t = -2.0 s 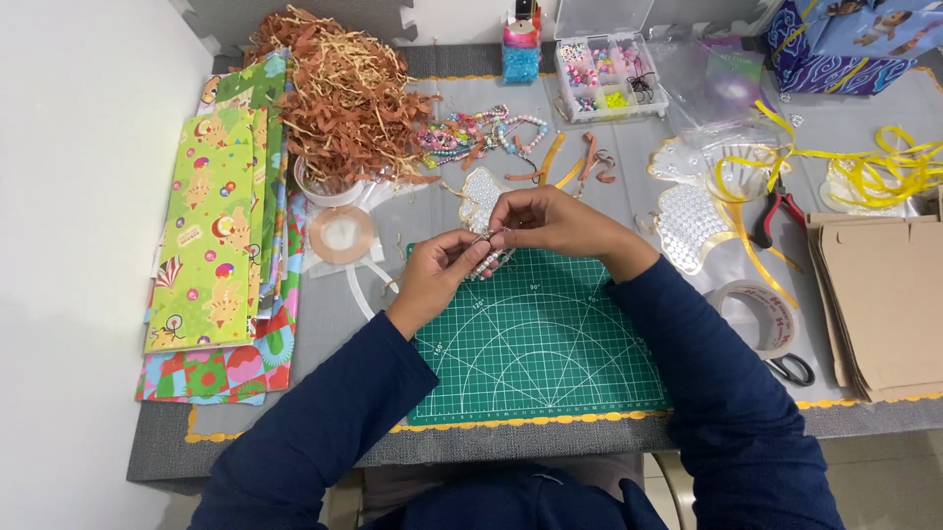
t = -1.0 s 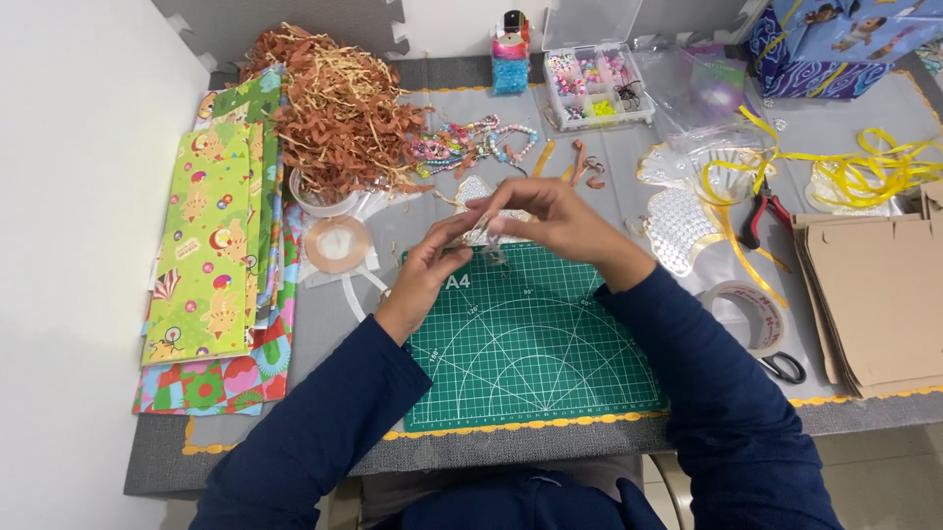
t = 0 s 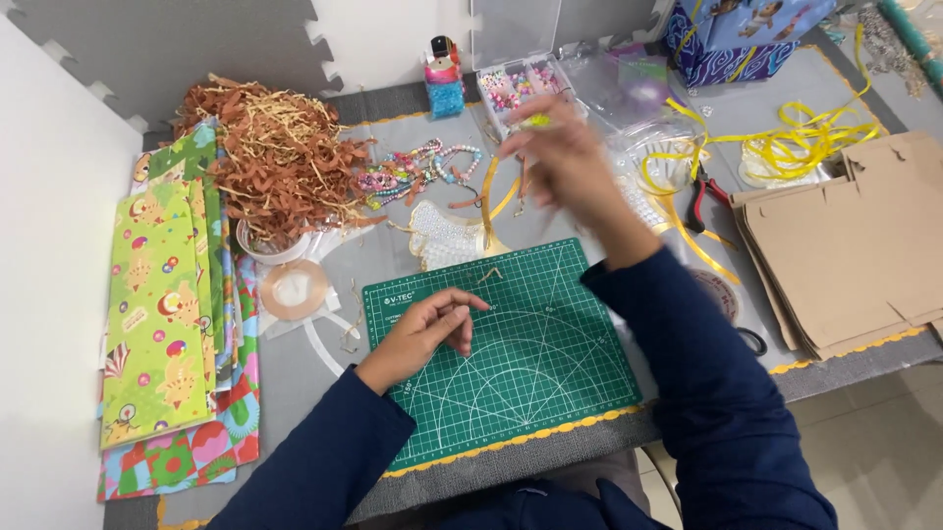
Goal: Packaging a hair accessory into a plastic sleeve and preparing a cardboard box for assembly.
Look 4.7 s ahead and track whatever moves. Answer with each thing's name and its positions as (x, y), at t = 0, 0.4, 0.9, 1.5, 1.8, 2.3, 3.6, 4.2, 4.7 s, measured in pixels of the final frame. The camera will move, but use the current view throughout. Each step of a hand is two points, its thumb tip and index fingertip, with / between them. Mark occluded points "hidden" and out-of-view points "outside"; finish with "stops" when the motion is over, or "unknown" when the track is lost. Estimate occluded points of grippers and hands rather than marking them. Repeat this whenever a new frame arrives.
beaded keychain strap with metal clasp: (522, 191) hidden hidden hidden hidden (539, 330) (482, 309) (481, 312) (484, 298)
purple and green backing card: (642, 85) (642, 85) (634, 76) (683, 37) (628, 53) (463, 338) (483, 357) (479, 361) (461, 350)
left hand: (467, 311)/(487, 310) (467, 314)/(484, 312) (465, 309)/(481, 309) (466, 313)/(481, 313) (457, 305)/(473, 301) (447, 290)/(447, 284) (463, 305)/(466, 308) (465, 307)/(467, 309) (454, 304)/(460, 281)
right hand: (519, 128)/(513, 120) (700, 62)/(677, 67) (640, 91)/(658, 78) (710, 31)/(703, 28) (669, 10)/(670, 33) (503, 268)/(488, 264) (478, 310)/(477, 304) (482, 312)/(477, 307) (485, 301)/(477, 294)

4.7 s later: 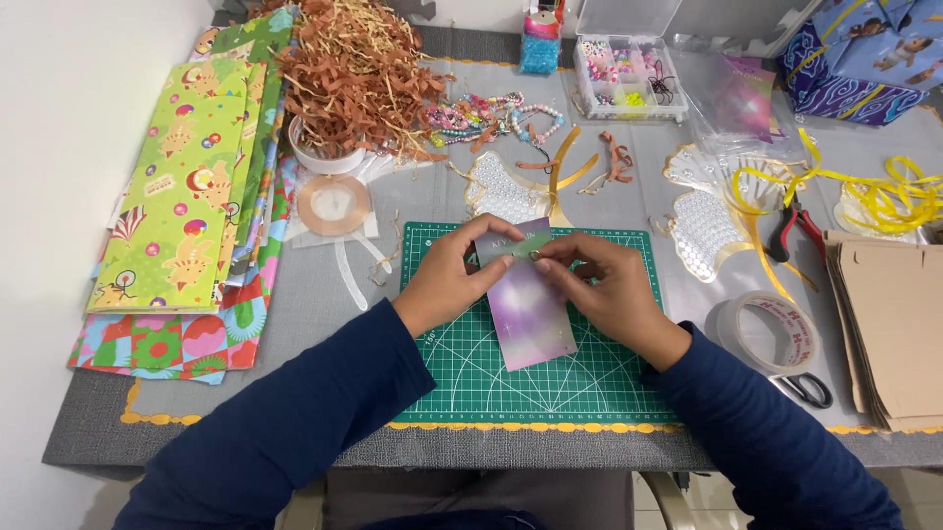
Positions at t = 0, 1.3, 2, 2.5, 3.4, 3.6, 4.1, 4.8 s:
beaded keychain strap with metal clasp: (542, 262) (557, 271) (573, 276) (616, 289) (541, 257) stops
purple and green backing card: (526, 297) (536, 318) (554, 319) (496, 183) (573, 226) stops
left hand: (508, 260)/(521, 236) (519, 253)/(521, 259) (530, 267)/(531, 271) (453, 195)/(427, 160) (534, 272)/(531, 264) (533, 269)/(529, 263) (534, 264)/(532, 265) (531, 258)/(530, 261)
right hand: (543, 266)/(536, 256) (541, 268)/(538, 255) (539, 266)/(539, 264) (625, 220)/(627, 212) (547, 250)/(553, 246) (545, 251)/(551, 246) (544, 254)/(549, 252) (540, 254)/(544, 254)

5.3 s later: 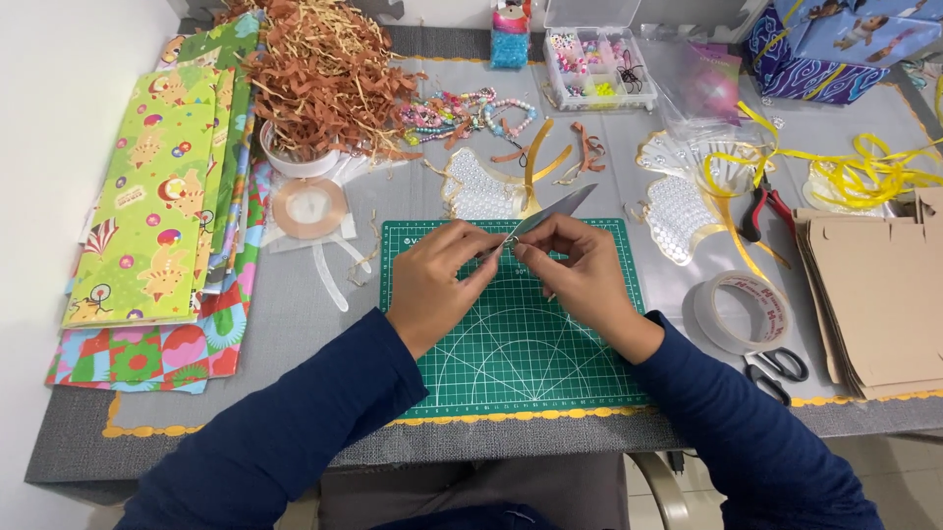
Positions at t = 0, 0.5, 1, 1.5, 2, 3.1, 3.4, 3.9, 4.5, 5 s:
beaded keychain strap with metal clasp: (511, 246) (516, 251) (526, 280) (512, 271) (500, 301) (505, 294) stops
purple and green backing card: (548, 215) (543, 212) (476, 241) (454, 244) (510, 324) (508, 305) stops
clear plastic sleeve: hidden hidden hidden hidden hidden hidden hidden (672, 81) (695, 19) (454, 273)
left hand: (497, 246)/(502, 240) (504, 247)/(506, 250) (450, 201)/(449, 215) (428, 196)/(425, 200) (490, 246)/(503, 246) (473, 237)/(480, 220) (467, 236)/(476, 233) (464, 229)/(471, 229) (442, 199)/(474, 203) (477, 234)/(500, 223)
right hand: (518, 252)/(518, 245) (522, 256)/(521, 250) (515, 275)/(513, 259) (521, 286)/(516, 266) (507, 291)/(491, 262) (543, 239)/(537, 223) (645, 182)/(634, 167) (668, 110)/(679, 88) (665, 67)/(666, 74) (512, 280)/(518, 239)

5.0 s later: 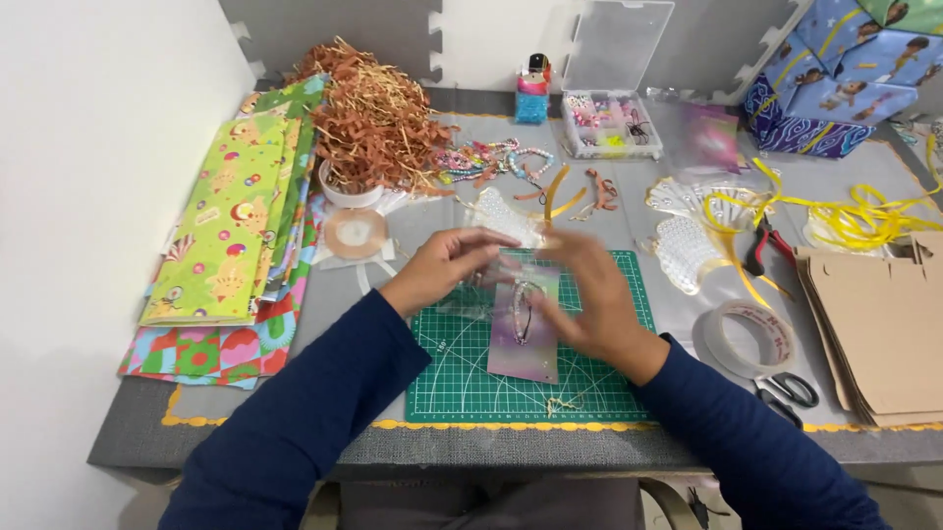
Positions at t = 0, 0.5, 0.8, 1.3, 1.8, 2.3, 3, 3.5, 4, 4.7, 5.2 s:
clear plastic sleeve: (479, 287) (499, 307) (509, 290) (534, 250) (522, 262) (520, 264) (532, 252) (528, 247) (523, 244) (494, 311) (480, 303)
left hand: (499, 253)/(520, 245) (509, 302)/(535, 276) (513, 298)/(522, 243) (493, 260)/(495, 245) (482, 258)/(490, 251) (487, 249)/(479, 248) (495, 247)/(482, 248) (506, 277)/(521, 259) (491, 247)/(513, 246) (508, 271)/(513, 255) (524, 289)/(526, 268)
right hand: (530, 291)/(536, 256) (547, 290)/(526, 256) (553, 271)/(548, 258) (584, 228)/(587, 212) (573, 236)/(573, 227) (575, 235)/(573, 228) (560, 247)/(555, 230) (563, 243)/(564, 237) (567, 237)/(573, 232) (540, 283)/(535, 265) (527, 269)/(525, 258)

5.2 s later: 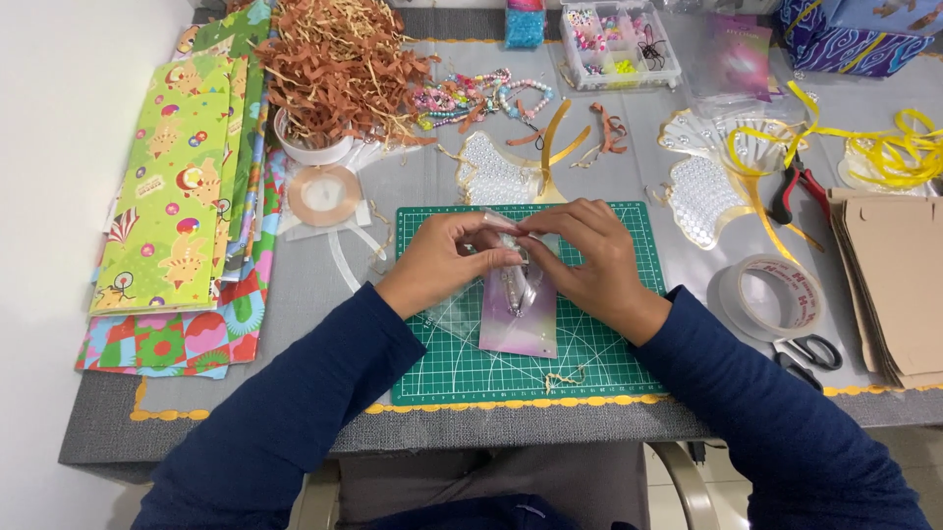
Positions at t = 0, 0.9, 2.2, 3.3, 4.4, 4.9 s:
clear plastic sleeve: (469, 277) (485, 266) (589, 260) (516, 241) (529, 302) (503, 330)
left hand: (519, 258)/(521, 232) (498, 253)/(497, 231) (451, 186)/(453, 194) (529, 249)/(525, 265) outside (535, 282)/(521, 250)
right hand: (522, 235)/(519, 224) (557, 198)/(549, 208) (571, 186)/(531, 218) (563, 210)/(524, 220) (541, 224)/(548, 206) (529, 249)/(534, 233)

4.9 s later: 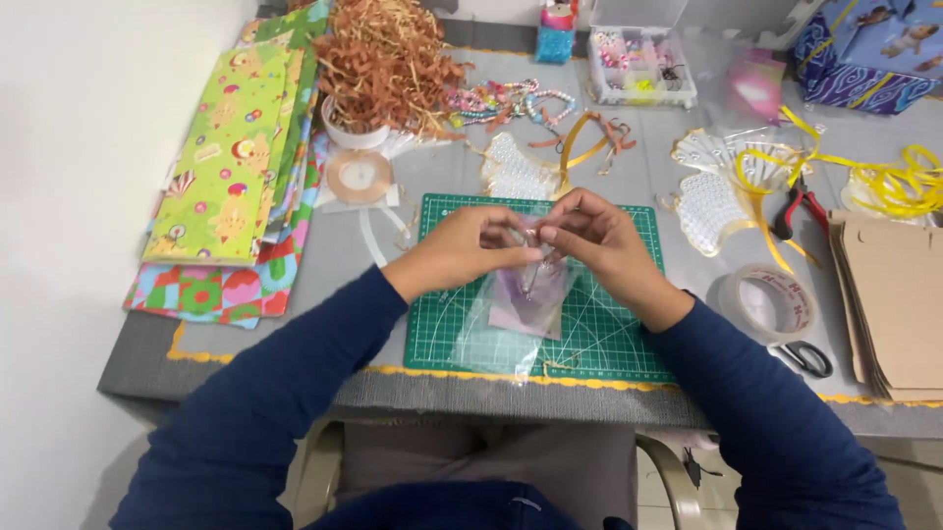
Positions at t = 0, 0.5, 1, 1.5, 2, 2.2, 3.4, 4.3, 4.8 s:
beaded keychain strap with metal clasp: (528, 277) (528, 277) (526, 269) (557, 234) (563, 202) (557, 207) (567, 192) (567, 201) (565, 207)
purple and green backing card: (529, 284) (529, 284) (526, 275) (547, 241) (554, 205) (550, 211) (556, 196) (557, 204) (557, 210)
clear plastic sleeve: (511, 306) (466, 298) (459, 307) (465, 314) (466, 309) (468, 309) (483, 308) stops
left hand: (545, 261)/(533, 236) (502, 232)/(509, 225) (499, 226)/(499, 225) (500, 228)/(501, 227) (510, 241)/(500, 232) (510, 240)/(499, 232) (510, 249)/(502, 236) (509, 237)/(496, 229) (508, 235)/(496, 228)
right hand: (541, 234)/(547, 220) (522, 238)/(517, 221) (548, 236)/(544, 210) (594, 218)/(589, 210) (607, 196)/(605, 188) (599, 198)/(598, 191) (613, 188)/(611, 181) stops

